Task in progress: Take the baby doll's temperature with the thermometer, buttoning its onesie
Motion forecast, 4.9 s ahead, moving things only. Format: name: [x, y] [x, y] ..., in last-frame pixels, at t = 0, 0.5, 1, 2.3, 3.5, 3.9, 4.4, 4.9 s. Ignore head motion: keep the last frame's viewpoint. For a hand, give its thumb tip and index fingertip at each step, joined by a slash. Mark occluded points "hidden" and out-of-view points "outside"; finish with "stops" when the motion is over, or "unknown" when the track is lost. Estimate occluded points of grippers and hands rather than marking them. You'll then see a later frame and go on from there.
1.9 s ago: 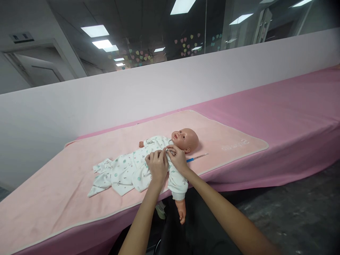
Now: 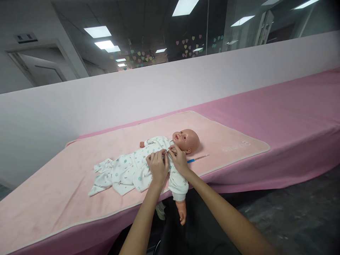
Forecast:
left hand: [166, 154]/[166, 152] [158, 156]/[158, 152] [155, 161]/[157, 159] [157, 159]/[157, 156] [157, 159]/[157, 158] [157, 159]/[157, 158] [155, 160]/[156, 158] [144, 169]/[146, 164]
right hand: [170, 151]/[168, 150] [172, 150]/[171, 150] [162, 154]/[157, 151] [160, 154]/[157, 152] [160, 155]/[157, 153] [160, 155]/[157, 153] [160, 155]/[158, 153] [164, 156]/[159, 155]

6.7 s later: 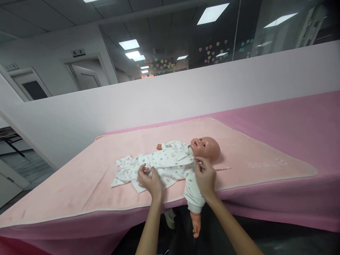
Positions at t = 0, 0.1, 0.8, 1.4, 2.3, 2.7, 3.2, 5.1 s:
thermometer with blue end: [219, 169] [219, 169] [206, 156] hidden hidden hidden hidden hidden
left hand: [151, 167]/[146, 164] [151, 163]/[148, 159] [161, 144]/[162, 144] [168, 135]/[170, 136] [166, 147]/[169, 146] [170, 143]/[169, 145] [168, 145]/[165, 148] [164, 146]/[165, 143]
right hand: [198, 163]/[193, 159] [212, 165]/[208, 162] [220, 157]/[216, 157] [180, 141]/[177, 137] [193, 151]/[190, 150] [214, 139]/[212, 139] [212, 143]/[206, 141] [216, 142]/[210, 142]

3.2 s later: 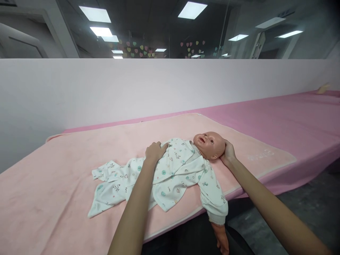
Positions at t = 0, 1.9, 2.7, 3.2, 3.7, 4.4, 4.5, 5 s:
thermometer with blue end: hidden hidden hidden hidden [199, 144] [203, 137] [204, 137] [210, 145]
left hand: [168, 143]/[162, 148] [164, 146]/[163, 141] [169, 135]/[175, 143] [170, 134]/[170, 142] [181, 139]/[183, 147] [195, 155]/[195, 152] [195, 155]/[195, 155] [191, 149]/[187, 152]
right hand: [220, 139]/[212, 137] [223, 138]/[216, 138] [207, 148]/[202, 146] [176, 141]/[177, 142] [211, 141]/[207, 145] [224, 139]/[212, 137] [223, 138]/[212, 137] [226, 147]/[219, 144]

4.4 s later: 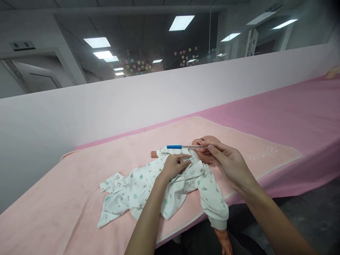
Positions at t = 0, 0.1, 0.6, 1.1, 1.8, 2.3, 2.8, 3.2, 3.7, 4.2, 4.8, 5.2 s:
thermometer with blue end: [187, 147] [187, 147] [197, 152] [229, 172] stops
left hand: [191, 161]/[192, 158] [192, 161]/[193, 160] [186, 155]/[185, 159] [181, 150]/[179, 150] [188, 160]/[189, 155] [188, 159]/[190, 156] [188, 155]/[189, 154] [190, 162]/[189, 154] [190, 161]/[192, 157] [190, 159]/[191, 157] [186, 161]/[187, 160] [186, 161]/[184, 158]
right hand: [209, 146]/[201, 144] [208, 145]/[201, 144] [215, 152]/[210, 149] [244, 167]/[243, 162] [189, 156]/[190, 159] [190, 160]/[190, 157] [189, 163]/[188, 159] [193, 161]/[192, 154] [192, 161]/[192, 155] [192, 158]/[193, 155] [193, 158]/[193, 159] [191, 162]/[189, 159]

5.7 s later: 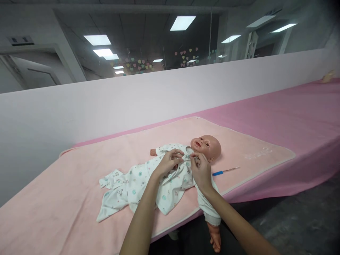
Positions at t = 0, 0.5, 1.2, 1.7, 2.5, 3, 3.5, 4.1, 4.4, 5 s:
left hand: [183, 160]/[184, 155] [180, 164]/[180, 167] [177, 171]/[179, 168] [178, 170]/[178, 168] [179, 169]/[177, 167] [177, 170]/[178, 168] [178, 180]/[176, 186] [167, 178]/[167, 179] [172, 183]/[171, 179] [172, 184]/[171, 181]
right hand: [193, 158]/[190, 157] [184, 167]/[180, 168] [186, 167]/[181, 164] [186, 168]/[181, 163] [183, 166]/[180, 164] [183, 166]/[179, 164] [185, 165]/[180, 165] [177, 177]/[170, 170] [176, 176]/[171, 173] [177, 175]/[172, 175]

